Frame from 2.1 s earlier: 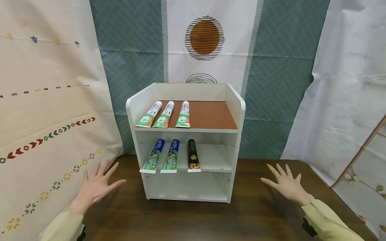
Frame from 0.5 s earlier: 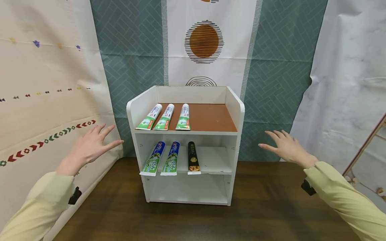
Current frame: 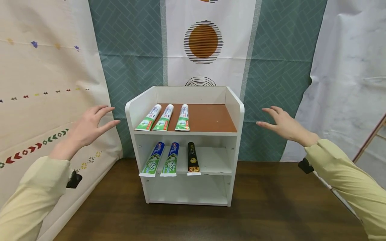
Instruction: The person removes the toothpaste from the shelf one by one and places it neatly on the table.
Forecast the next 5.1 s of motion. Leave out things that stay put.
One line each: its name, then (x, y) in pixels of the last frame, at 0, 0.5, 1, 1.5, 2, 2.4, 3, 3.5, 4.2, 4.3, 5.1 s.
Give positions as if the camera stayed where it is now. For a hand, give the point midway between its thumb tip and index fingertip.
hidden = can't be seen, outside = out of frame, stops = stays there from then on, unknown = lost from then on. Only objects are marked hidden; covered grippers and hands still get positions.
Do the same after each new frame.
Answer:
green and white toothpaste tube: (183, 118) (183, 118) (183, 118) (183, 118) (183, 118) (183, 118) (182, 118) (183, 115) (197, 98) (202, 94) (248, 94)
left hand: (113, 116) (117, 101) (127, 100) (134, 105) stops
right hand: (261, 117) (252, 92) (229, 80) (203, 91) (187, 108) (183, 116) (177, 118) (178, 114) (196, 97) (201, 93) (248, 93)

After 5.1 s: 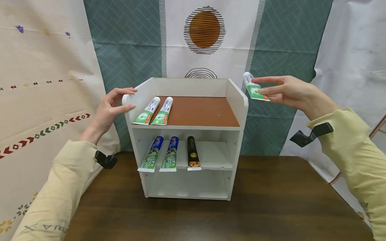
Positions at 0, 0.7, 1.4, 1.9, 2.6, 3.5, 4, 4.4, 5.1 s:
green and white toothpaste tube: (253, 88) (269, 121) (268, 159) (264, 176) (259, 184) (259, 185) (260, 185) (260, 185) (249, 185)
right hand: (254, 86) (271, 123) (269, 163) (265, 182) (261, 191) (262, 194) (262, 194) (263, 194) (259, 147)

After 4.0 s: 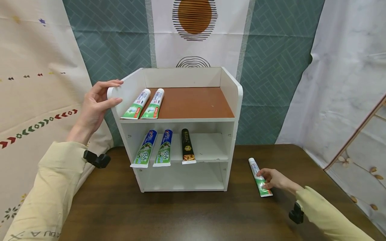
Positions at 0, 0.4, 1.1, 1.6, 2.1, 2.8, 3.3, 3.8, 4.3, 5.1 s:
green and white toothpaste tube: (155, 104) (155, 104) (155, 104) (155, 104) (155, 104) (155, 104) (155, 104) (151, 108) (154, 106) (184, 87)
right hand: (259, 184) (260, 184) (255, 138) (250, 97) (234, 71) (182, 81) (158, 101) (145, 106) (146, 105) (181, 87)

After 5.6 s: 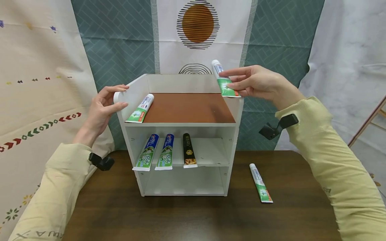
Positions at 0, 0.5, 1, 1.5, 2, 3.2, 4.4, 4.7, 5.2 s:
green and white toothpaste tube: (224, 80) (255, 86) (260, 115) (262, 141) (265, 162) (272, 181) stops
right hand: (222, 81) (254, 88) (260, 119) (261, 146) (264, 167) (270, 186) stops

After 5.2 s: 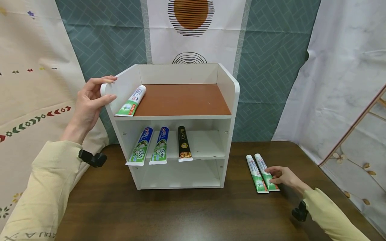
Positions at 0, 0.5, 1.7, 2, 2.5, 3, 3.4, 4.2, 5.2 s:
green and white toothpaste tube: (133, 101) (133, 101) (133, 101) (133, 101) (133, 101) (133, 101) (131, 104) (129, 102) (176, 80)
right hand: (267, 177) (266, 158) (236, 65) (213, 57) (171, 72) (141, 91) (128, 99) (124, 100) (176, 79)

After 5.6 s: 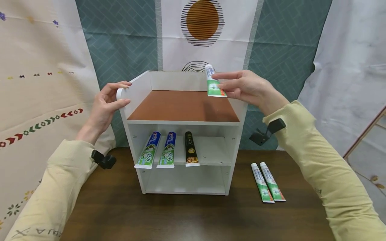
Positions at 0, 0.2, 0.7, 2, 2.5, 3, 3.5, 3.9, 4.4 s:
green and white toothpaste tube: (213, 82) (231, 78) (265, 91) (275, 155) (281, 167) (283, 178) (282, 180) stops
right hand: (214, 80) (232, 78) (268, 91) (277, 159) (282, 171) (284, 182) (284, 185) stops

